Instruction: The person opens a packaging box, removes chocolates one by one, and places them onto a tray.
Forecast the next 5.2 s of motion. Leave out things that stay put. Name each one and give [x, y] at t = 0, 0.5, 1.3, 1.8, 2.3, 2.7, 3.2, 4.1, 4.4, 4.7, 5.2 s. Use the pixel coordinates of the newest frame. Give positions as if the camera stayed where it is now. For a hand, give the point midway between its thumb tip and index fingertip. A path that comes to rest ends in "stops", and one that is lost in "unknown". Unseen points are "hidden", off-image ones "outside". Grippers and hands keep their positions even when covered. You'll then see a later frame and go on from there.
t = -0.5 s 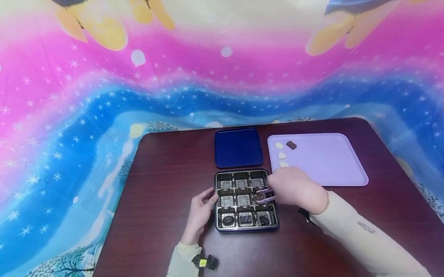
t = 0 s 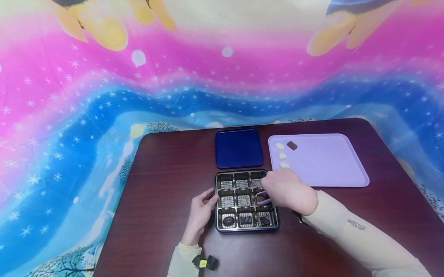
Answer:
lilac plastic tongs: [264, 198] [263, 198] [270, 191] [292, 162] [301, 151] [301, 151] [301, 153] [301, 155] [302, 155] [303, 150] [295, 150]
brown rectangular chocolate: [262, 198] [262, 198] [260, 192] [279, 160] [291, 150] [294, 149] [295, 152] stops
right hand: [276, 195] [275, 193] [285, 193] [302, 167] [309, 156] [311, 154] [311, 157] [313, 159] [313, 159] [312, 157] [310, 156]

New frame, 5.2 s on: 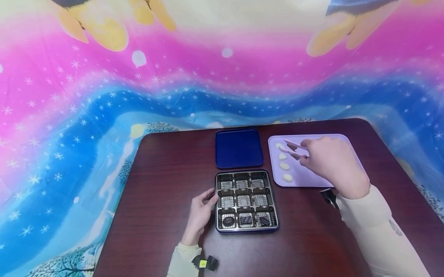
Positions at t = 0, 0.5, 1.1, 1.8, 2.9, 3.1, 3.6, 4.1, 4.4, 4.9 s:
lilac plastic tongs: [295, 150] [281, 159] [253, 190] [239, 216] hidden hidden hidden hidden hidden [229, 219]
right hand: [309, 157] [292, 162] [265, 193] [254, 218] [235, 219] [233, 218] [233, 217] [234, 217] [236, 218] [243, 215]

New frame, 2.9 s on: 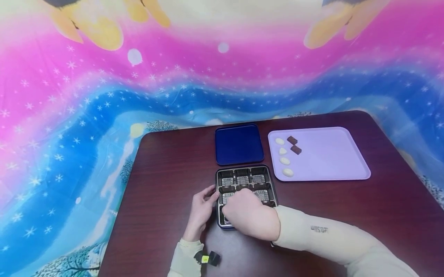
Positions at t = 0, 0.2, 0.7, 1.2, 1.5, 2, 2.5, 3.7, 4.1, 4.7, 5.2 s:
lilac plastic tongs: hidden hidden hidden hidden hidden [230, 215] [237, 206] [290, 152] [306, 148] [306, 155] [304, 158]
dark oval chocolate: hidden hidden hidden hidden hidden [229, 214] [231, 203] [279, 149] [295, 146] [299, 154] [298, 156]
right hand: [236, 215] [234, 215] [234, 214] [235, 214] [237, 214] [243, 211] [252, 203] [302, 158] [316, 152] [314, 158] [313, 160]

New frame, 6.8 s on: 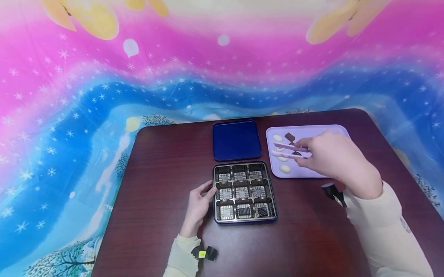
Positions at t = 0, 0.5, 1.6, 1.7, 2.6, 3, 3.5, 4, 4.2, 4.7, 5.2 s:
lilac plastic tongs: [291, 151] [271, 173] [252, 207] [250, 207] [240, 208] [242, 208] [247, 207] [253, 198] [259, 190] [277, 173] [295, 160]
dark ridged square chocolate: [243, 211] [243, 211] [243, 211] [243, 211] [243, 211] [242, 210] [243, 208] [246, 199] [249, 190] [266, 172] [284, 157]
right hand: [299, 154] [280, 178] [267, 209] [266, 209] [255, 208] [257, 209] [266, 207] [271, 202] [275, 194] [288, 179] [305, 164]

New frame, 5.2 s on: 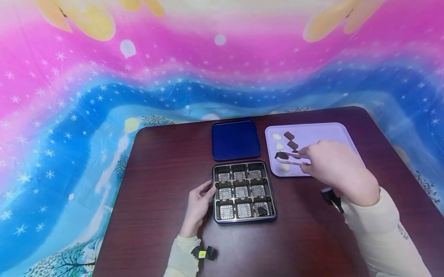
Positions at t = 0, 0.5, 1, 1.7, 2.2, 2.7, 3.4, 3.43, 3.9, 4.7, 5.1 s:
lilac plastic tongs: [293, 158] [305, 157] [307, 162] [306, 165] [306, 161] [297, 160] [281, 188] [281, 189] [277, 203] [266, 208] [263, 208]
dark ridged square chocolate: [282, 155] [296, 154] [299, 160] [299, 163] stops
right hand: [303, 163] [315, 161] [318, 166] [317, 168] [316, 167] [308, 165] [293, 191] [293, 192] [289, 207] [282, 205] [279, 205]

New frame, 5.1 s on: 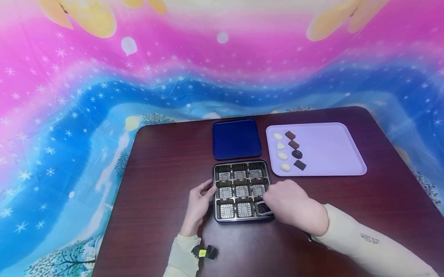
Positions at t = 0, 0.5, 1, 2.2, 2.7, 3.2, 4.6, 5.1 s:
lilac plastic tongs: [264, 208] [266, 207] [272, 204] [312, 142] [318, 141] [318, 143] [318, 138] [308, 152]
dark ridged square chocolate: [262, 209] [262, 208] [263, 205] [301, 139] [308, 139] [310, 141] stops
right hand: [280, 205] [283, 205] [289, 206] [320, 144] [326, 143] [327, 144] [327, 143] [319, 157]

